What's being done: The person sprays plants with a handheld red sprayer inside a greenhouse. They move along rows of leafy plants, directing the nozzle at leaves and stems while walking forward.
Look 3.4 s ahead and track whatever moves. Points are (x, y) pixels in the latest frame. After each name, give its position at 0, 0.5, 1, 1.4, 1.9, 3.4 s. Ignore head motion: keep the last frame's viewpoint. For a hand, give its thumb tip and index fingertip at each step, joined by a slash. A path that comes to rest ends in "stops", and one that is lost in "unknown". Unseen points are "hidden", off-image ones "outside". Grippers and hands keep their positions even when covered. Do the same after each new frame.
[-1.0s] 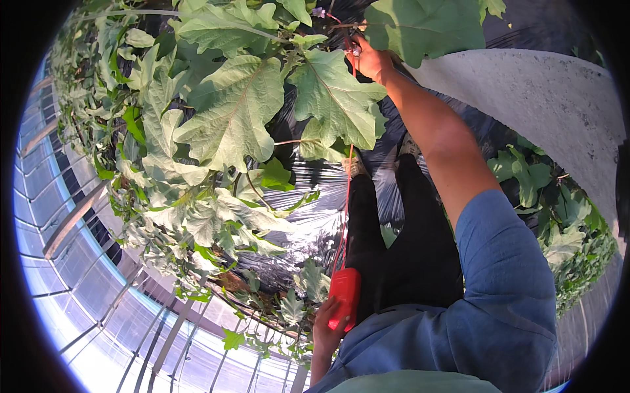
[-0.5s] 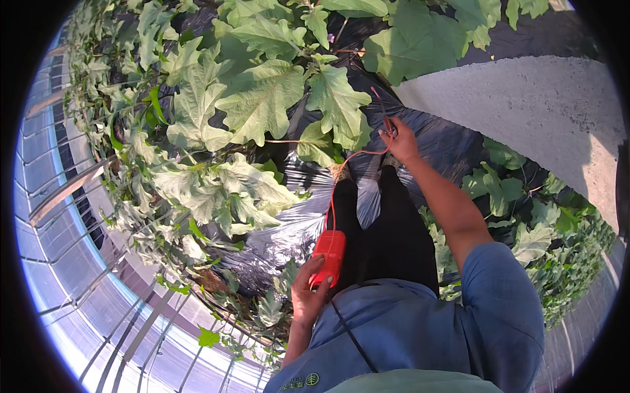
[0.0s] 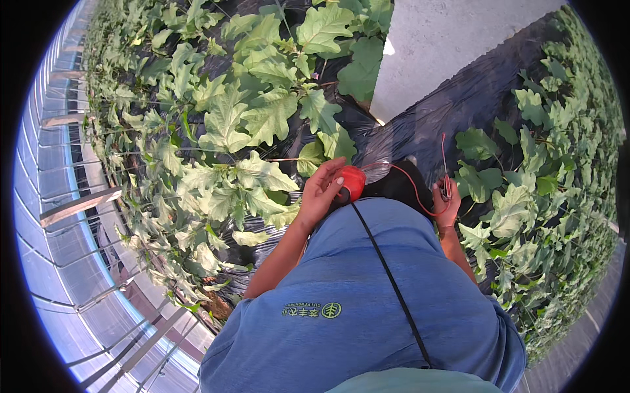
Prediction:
red sprayer tank: (348, 183) (442, 146) (475, 112) (491, 74) (495, 41) (501, 30)
red spray wand with thin nozzle: (446, 184) (501, 153) (531, 128) (548, 94) (545, 63) (560, 16)
left hand: (341, 180)/(341, 160) (436, 144)/(419, 120) (486, 115)/(471, 99) (511, 70)/(501, 58) (506, 42)/(493, 27) (474, 8)/(469, 2)
right hand: (435, 186)/(439, 180) (493, 152)/(496, 145) (523, 124)/(525, 120) (540, 92)/(539, 89) (537, 60)/(537, 57) (554, 14)/(553, 14)

